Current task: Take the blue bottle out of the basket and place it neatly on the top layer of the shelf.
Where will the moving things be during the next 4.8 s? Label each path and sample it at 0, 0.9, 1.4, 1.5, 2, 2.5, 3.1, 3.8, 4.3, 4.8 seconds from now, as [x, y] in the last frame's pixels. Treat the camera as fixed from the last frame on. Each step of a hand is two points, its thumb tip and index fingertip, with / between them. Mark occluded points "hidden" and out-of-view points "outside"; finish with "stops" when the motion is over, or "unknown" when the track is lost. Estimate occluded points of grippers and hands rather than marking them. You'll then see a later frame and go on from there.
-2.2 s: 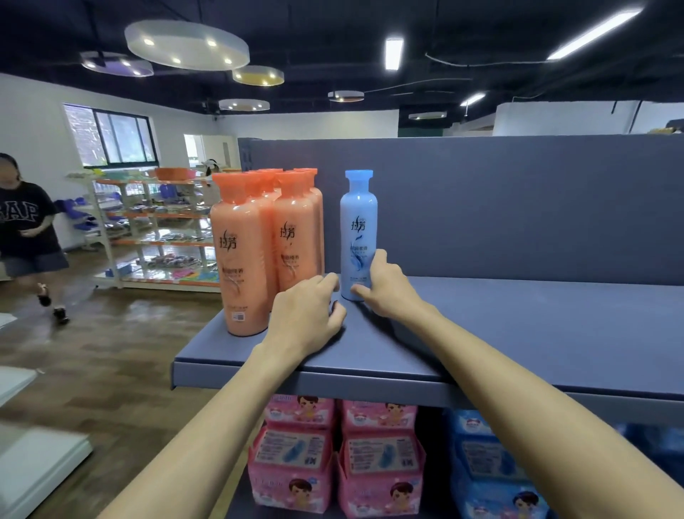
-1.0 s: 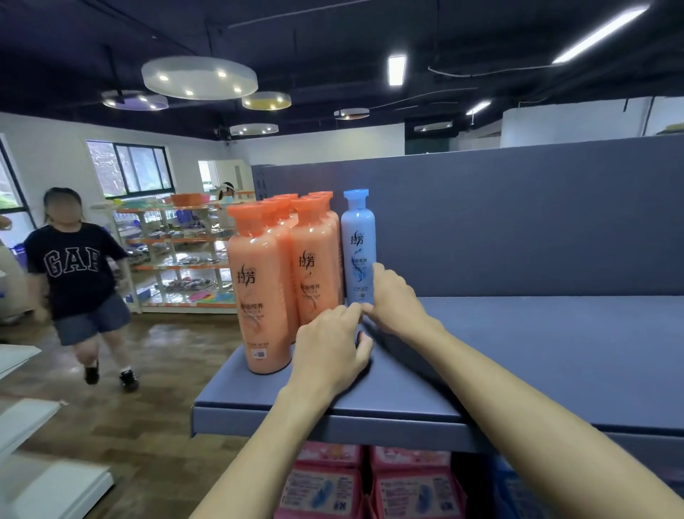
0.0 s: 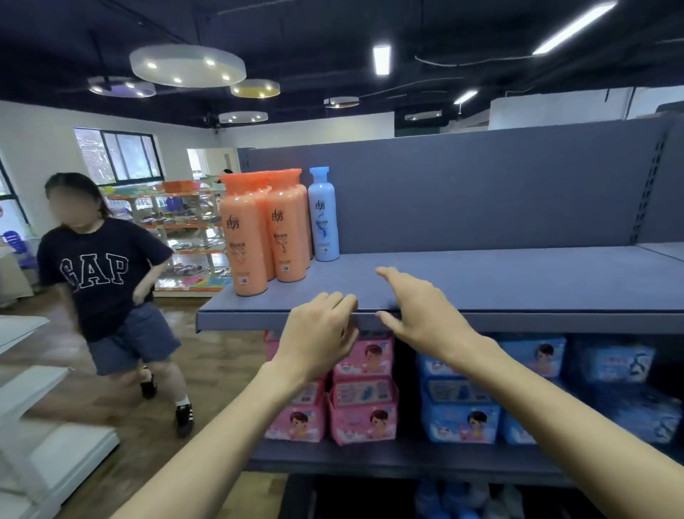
blue shampoo bottle: hidden [426, 501] [426, 501] [426, 501] [428, 509] outside outside [390, 478] [396, 370] [387, 244]
blue shampoo bottle: hidden outside outside outside outside outside outside [435, 475] [443, 367] [438, 242]
left hand: [348, 321]/[346, 315] outside/[418, 516] outside/[416, 501] outside/[418, 499] [426, 510]/[423, 511] outside outside [400, 445]/[396, 416] [402, 317]/[404, 292] [394, 168]/[392, 152]
right hand: [377, 310]/[380, 268] outside outside/[440, 510] outside/[441, 515] outside outside/[440, 517] outside/[434, 501] [438, 437]/[435, 408] [441, 304]/[437, 288] [443, 154]/[440, 152]

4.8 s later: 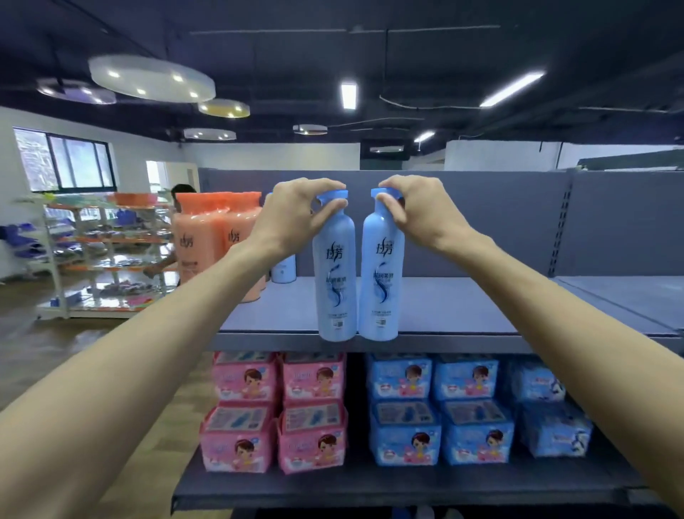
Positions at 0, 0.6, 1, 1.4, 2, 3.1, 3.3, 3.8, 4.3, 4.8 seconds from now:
blue shampoo bottle: [335, 268] [328, 262] [327, 260] [295, 248] [279, 238] [276, 237] [273, 239] [273, 239] [273, 239] hidden
blue shampoo bottle: [382, 268] [376, 263] [378, 262] [364, 258] [354, 256] [354, 255] [353, 256] [327, 253] [279, 248] [276, 244]
left hand: [341, 199]/[341, 185] [342, 244]/[314, 212] [344, 290]/[312, 279] [309, 273]/[282, 265] [289, 264]/[267, 257] [275, 280]/[277, 272] [277, 274]/[277, 265] [262, 273]/[258, 265] [249, 278]/[244, 270] [251, 284]/[245, 275]
right hand: [385, 190]/[384, 188] [365, 255]/[394, 203] [361, 312]/[390, 267] [353, 305]/[371, 284] [342, 301]/[360, 277] [341, 302]/[361, 276] [339, 303]/[361, 285] [314, 299]/[335, 287] [268, 292]/[288, 279] [263, 291]/[285, 279]

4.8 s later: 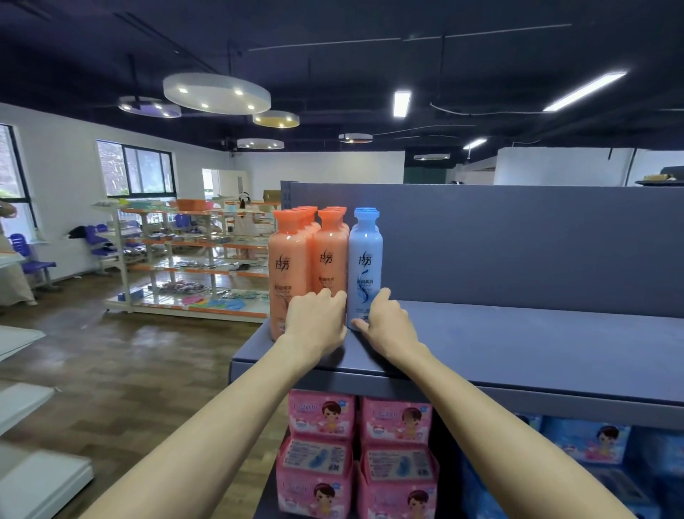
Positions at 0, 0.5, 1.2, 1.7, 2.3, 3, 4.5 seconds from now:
left hand: [346, 313]/[339, 301] [369, 318]/[360, 305] [536, 404]/[533, 381] outside outside outside outside
right hand: [354, 319]/[378, 307] [387, 326]/[405, 314] [552, 417]/[555, 390] outside outside outside outside

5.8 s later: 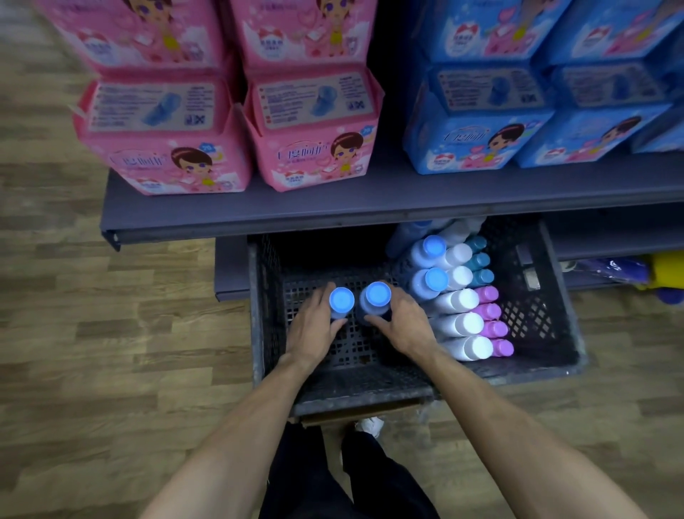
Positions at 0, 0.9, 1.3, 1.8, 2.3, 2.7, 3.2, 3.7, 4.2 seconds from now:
blue shampoo bottle: [340, 305] [368, 279] [429, 210] hidden hidden hidden hidden hidden hidden
blue shampoo bottle: [374, 301] [445, 259] [598, 202] hidden hidden hidden hidden hidden hidden
left hand: [345, 319]/[331, 283] [393, 265]/[356, 215] [485, 165]/[396, 81] unknown
right hand: [366, 317]/[380, 285] [431, 248]/[451, 178] [577, 164]/[599, 66] unknown

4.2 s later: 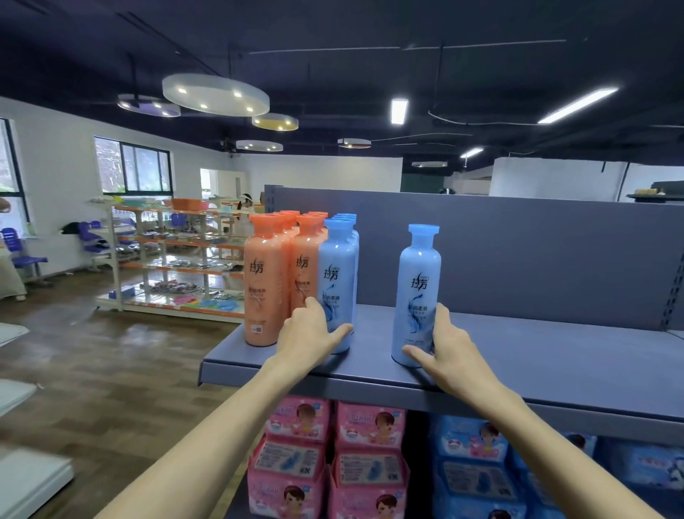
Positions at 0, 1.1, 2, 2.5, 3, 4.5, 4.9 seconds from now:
blue shampoo bottle: [417, 295] [395, 280] [372, 262] stops
left hand: [350, 323]/[317, 316] [380, 324]/[372, 313] [374, 318]/[374, 309] [373, 321]/[370, 312] [390, 325]/[386, 310] outside outside
right hand: [405, 347]/[424, 321] [385, 325]/[403, 302] [369, 304]/[379, 295] [366, 300]/[383, 295] [397, 308]/[410, 283] outside outside

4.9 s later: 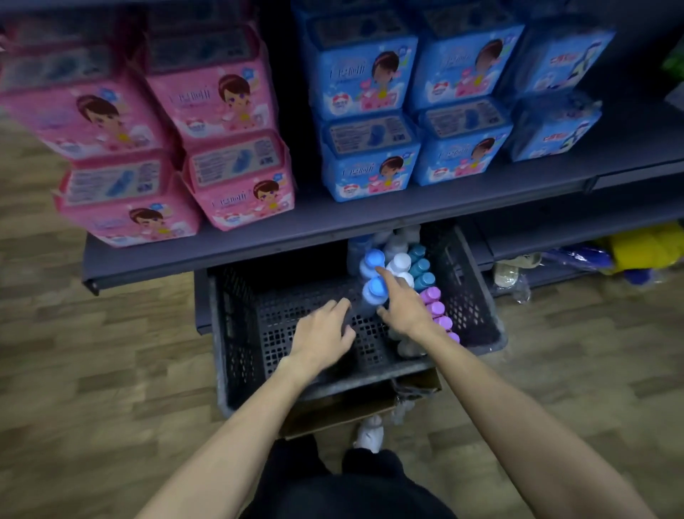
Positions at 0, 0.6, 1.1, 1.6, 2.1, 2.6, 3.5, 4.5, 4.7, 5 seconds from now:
blue shampoo bottle: [373, 295] [369, 296] [371, 294] [379, 273] [397, 190] hidden outside outside outside outside
left hand: [351, 324]/[348, 308] [333, 323]/[333, 310] [325, 327]/[325, 311] [334, 304]/[329, 286] [322, 228]/[321, 188] unknown
right hand: [380, 310]/[379, 268] [367, 306]/[375, 288] [369, 304]/[379, 283] [378, 282]/[390, 246] [391, 185]/[397, 122] unknown

